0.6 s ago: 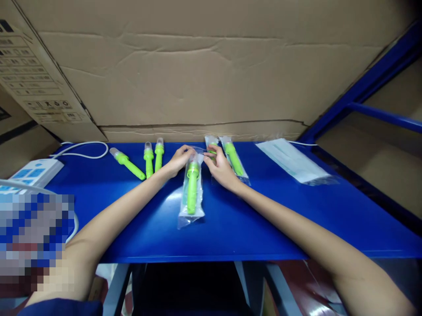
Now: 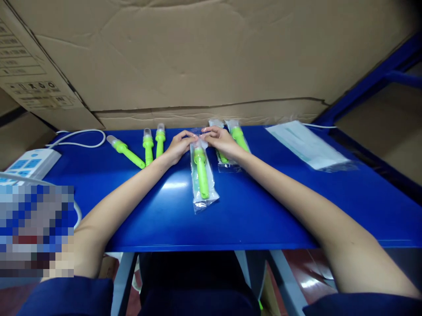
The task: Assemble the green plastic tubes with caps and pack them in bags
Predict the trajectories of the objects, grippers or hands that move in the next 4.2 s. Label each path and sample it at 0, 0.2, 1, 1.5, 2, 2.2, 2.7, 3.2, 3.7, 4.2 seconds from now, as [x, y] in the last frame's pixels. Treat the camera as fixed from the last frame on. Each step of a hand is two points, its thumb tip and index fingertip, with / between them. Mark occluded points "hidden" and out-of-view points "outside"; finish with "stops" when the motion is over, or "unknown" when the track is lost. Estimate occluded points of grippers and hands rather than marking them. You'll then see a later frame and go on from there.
right hand: [201, 138]/[202, 132] [199, 138]/[202, 135] [199, 143]/[202, 141] [201, 138]/[201, 136] [202, 136]/[201, 135] [200, 144]/[201, 137] [199, 143]/[202, 139] [202, 144]/[207, 138] stops

